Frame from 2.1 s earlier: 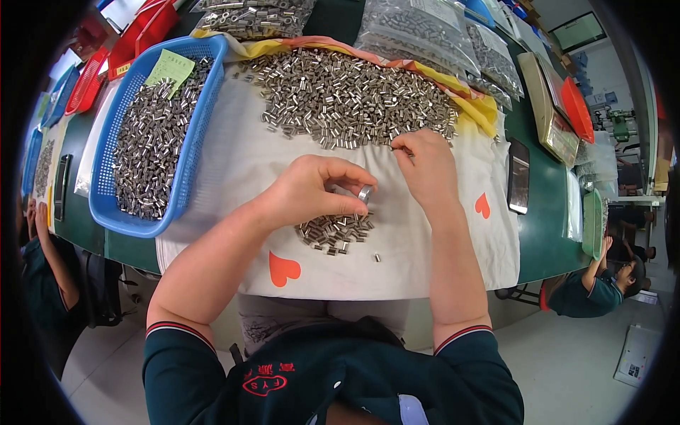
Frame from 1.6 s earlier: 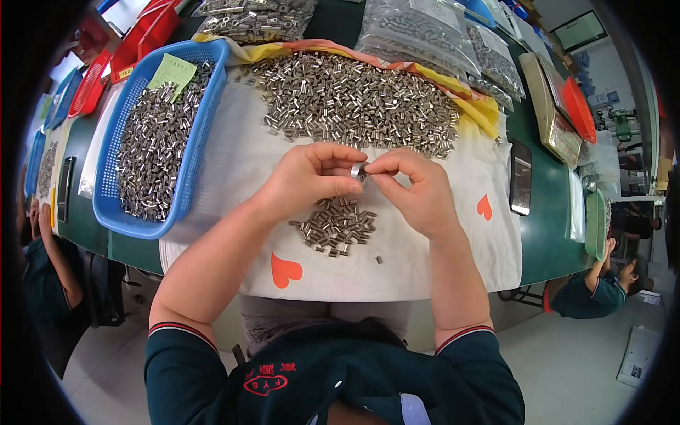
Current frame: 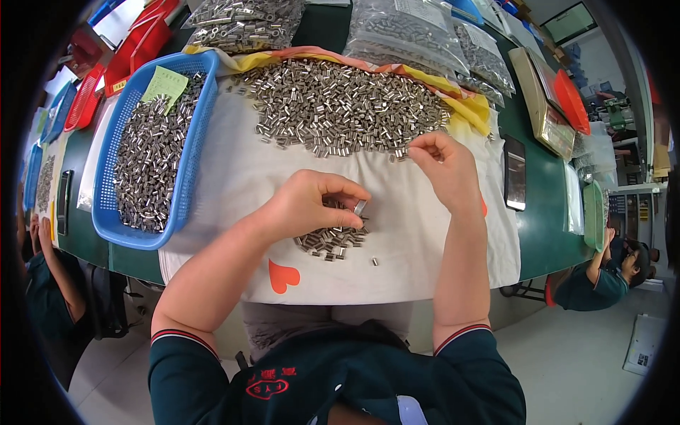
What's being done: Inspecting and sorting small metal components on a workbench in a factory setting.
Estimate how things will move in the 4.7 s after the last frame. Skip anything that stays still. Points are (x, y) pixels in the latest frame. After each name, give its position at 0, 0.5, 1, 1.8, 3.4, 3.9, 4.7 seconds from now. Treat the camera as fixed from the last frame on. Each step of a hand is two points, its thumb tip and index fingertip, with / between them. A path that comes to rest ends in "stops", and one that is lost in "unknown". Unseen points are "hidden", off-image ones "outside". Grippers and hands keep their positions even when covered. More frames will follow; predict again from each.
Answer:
round metal ring gauge: (360, 208) (353, 186) (351, 178) (361, 213) (352, 193) (360, 224) (348, 175)
small metal sleeve: hidden (378, 162) (356, 178) hidden hidden hidden hidden
small metal sleeve: hidden hidden hidden (383, 148) (359, 192) hidden hidden
small metal sleeve: hidden hidden hidden hidden hidden (369, 151) (354, 177)
left hand: (356, 221)/(361, 196) (349, 202)/(357, 176) (351, 190)/(355, 168) (358, 233)/(365, 207) (353, 210)/(359, 182) (354, 239)/(364, 213) (344, 190)/(349, 163)
right hand: (400, 163)/(401, 158) (388, 166)/(387, 162) (366, 186)/(368, 182) (391, 153)/(390, 145) (367, 198)/(370, 192) (375, 154)/(376, 147) (364, 183)/(365, 178)

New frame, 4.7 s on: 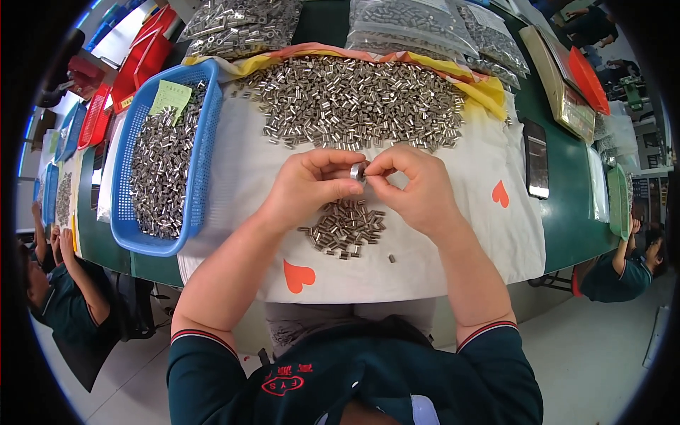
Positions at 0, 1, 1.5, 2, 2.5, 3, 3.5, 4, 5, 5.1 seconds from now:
round metal ring gauge: (358, 171) (365, 189) (337, 164) (326, 153) (307, 176) (289, 200) stops
handful of metal sleeves: (348, 224) (348, 224) (348, 224) (326, 243) (335, 248) (339, 247) (317, 223) (128, 171) hidden hidden
small metal sleeve: (364, 172) (371, 188) hidden hidden hidden hidden hidden hidden hidden hidden
left hand: (355, 186)/(359, 158) (364, 203)/(369, 177) (335, 179)/(346, 149) (326, 166)/(330, 143) (298, 212)/(300, 192) (284, 255)/(275, 238) (277, 260)/(271, 244) (275, 325)/(281, 309) (390, 284)/(404, 290) (390, 280)/(404, 288)
right hand: (374, 179)/(375, 173) (378, 189)/(381, 182) (364, 187)/(357, 172) (338, 260)/(322, 232) (340, 253)/(338, 238) (345, 249)/(350, 242) (320, 210)/(333, 202) (138, 161)/(159, 153) (366, 261)/(365, 240) (363, 259)/(364, 241)

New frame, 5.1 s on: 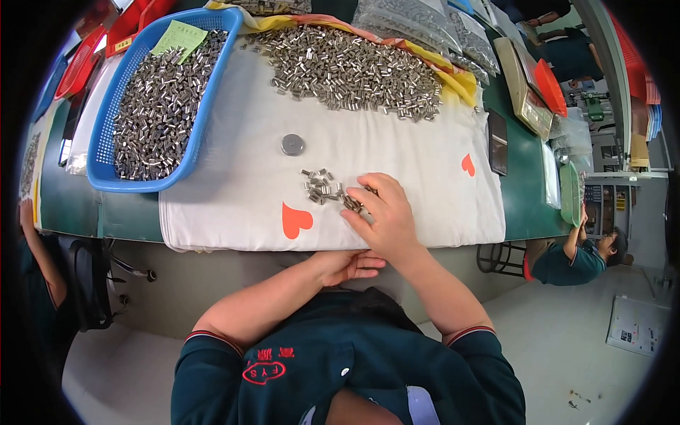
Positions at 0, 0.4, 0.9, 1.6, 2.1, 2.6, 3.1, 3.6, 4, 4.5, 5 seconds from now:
small bunch of metal sleeves: (357, 200) (374, 210) (375, 205) (377, 229) (375, 243) (373, 256) (360, 264) (348, 264) (347, 264) (347, 263) (343, 253)
small cluster of metal sleeves: (321, 186) (321, 186) (321, 186) (321, 186) (321, 186) (321, 186) (321, 186) (321, 186) (328, 205) (336, 229) (345, 252)
left hand: (369, 239)/(382, 247) (370, 232)/(385, 242) (374, 227)/(392, 239) (375, 229)/(392, 232) (374, 231)/(388, 236) (383, 234)/(402, 244) (367, 229)/(382, 243) (356, 245)/(371, 250) (349, 245)/(369, 251) (348, 233)/(369, 237) (352, 230)/(373, 240)
right hand: (353, 210)/(356, 192) (372, 214)/(373, 203) (364, 215)/(366, 200) (373, 238)/(375, 226) (376, 246)/(377, 235) (373, 277)/(370, 266) (368, 247)/(365, 235) (324, 208)/(320, 190) (329, 208)/(324, 197) (342, 236)/(339, 224) (345, 278)/(339, 268)

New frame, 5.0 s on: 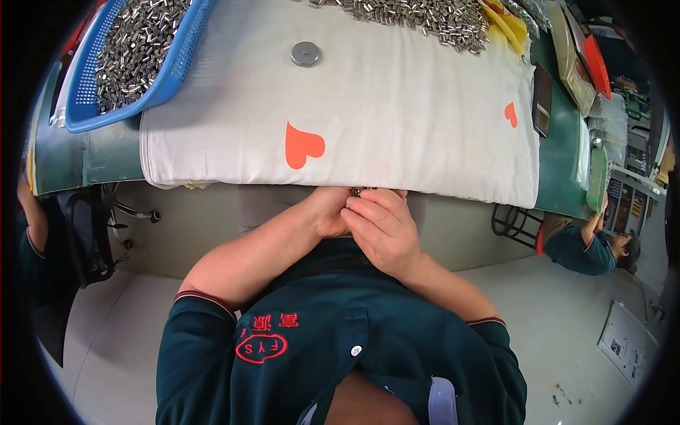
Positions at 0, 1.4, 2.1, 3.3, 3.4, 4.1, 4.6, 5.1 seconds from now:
round metal ring gauge: (306, 53) (306, 53) (306, 59) outside (312, 19) (371, 71) (366, 80) (363, 61)
small bunch of metal sleeves: (358, 192) outside hidden hidden hidden hidden hidden hidden
small cluster of metal sleeves: (361, 191) outside hidden hidden hidden hidden hidden hidden
small metal sleeve: hidden hidden hidden (403, 60) (406, 62) hidden hidden (418, 57)
left hand: (371, 167)/(394, 180) outside (282, 69)/(300, 46) outside (316, 16)/(317, 0) (367, 64)/(372, 50) (356, 90)/(368, 71) (365, 76)/(372, 61)
right hand: (358, 222)/(352, 210) (459, 173)/(456, 161) (458, 108)/(463, 89) (426, 27)/(424, 14) (415, 64)/(411, 54) (405, 66)/(412, 61) (411, 61)/(416, 57) (417, 64)/(417, 58)

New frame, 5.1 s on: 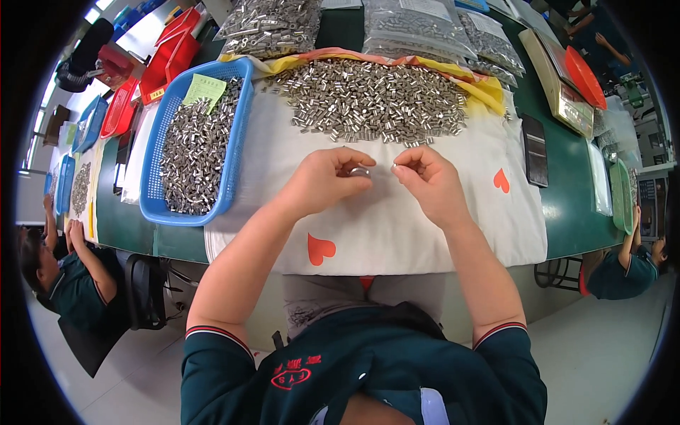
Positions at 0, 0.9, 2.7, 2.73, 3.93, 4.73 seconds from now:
round metal ring gauge: (360, 173) (375, 174) (377, 178) (377, 180) (379, 175) (394, 206)
small metal sleeve: (394, 166) (377, 167) (394, 226) stops
small metal sleeve: hidden hidden (380, 174) (380, 175) (364, 231) (364, 231)
small metal sleeve: hidden hidden hidden hidden (380, 170) (385, 202)
left hand: (362, 188)/(367, 172) (365, 177)/(375, 156) (370, 182)/(377, 162) (370, 184)/(378, 164) (373, 181)/(380, 163) (383, 215)/(391, 193)
right hand: (396, 171)/(396, 165) (386, 170)/(384, 163) (387, 177)/(389, 170) (386, 178)/(388, 171) (389, 176)/(386, 170) (400, 146)/(401, 144)

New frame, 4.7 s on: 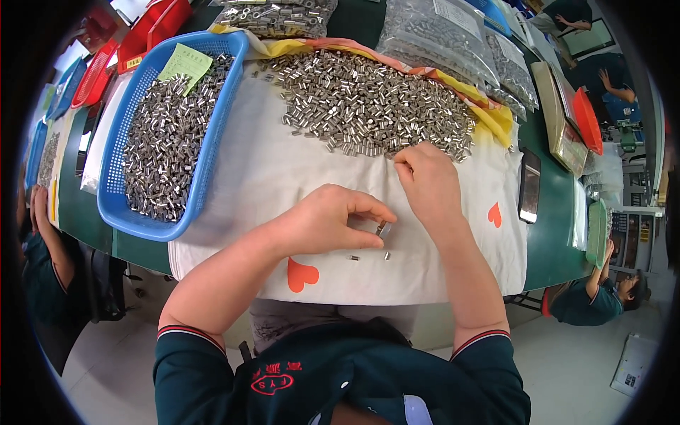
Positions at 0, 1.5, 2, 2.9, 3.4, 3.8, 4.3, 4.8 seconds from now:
round metal ring gauge: (385, 229) (378, 201) (373, 189) (383, 222) (375, 189) (375, 191) (376, 198) (385, 230)
small metal sleeve: (379, 228) (357, 253) stops
small metal sleeve: hidden hidden (382, 191) (379, 223) (365, 233) stops
small metal sleeve: hidden hidden hidden hidden (381, 190) (381, 193) (383, 199) (380, 230)
left hand: (375, 242)/(385, 217) (374, 218)/(382, 195) (370, 203)/(376, 180) (377, 237)/(387, 211) (372, 202)/(377, 177) (372, 202)/(378, 178) (374, 208)/(379, 186) (374, 239)/(387, 216)
right hand: (400, 164)/(401, 161) (391, 176)/(394, 174) (388, 198)/(389, 193) (397, 164)/(401, 160) (390, 197)/(390, 190) (389, 202)/(392, 194) (388, 206)/(390, 196) (392, 164)/(389, 159)

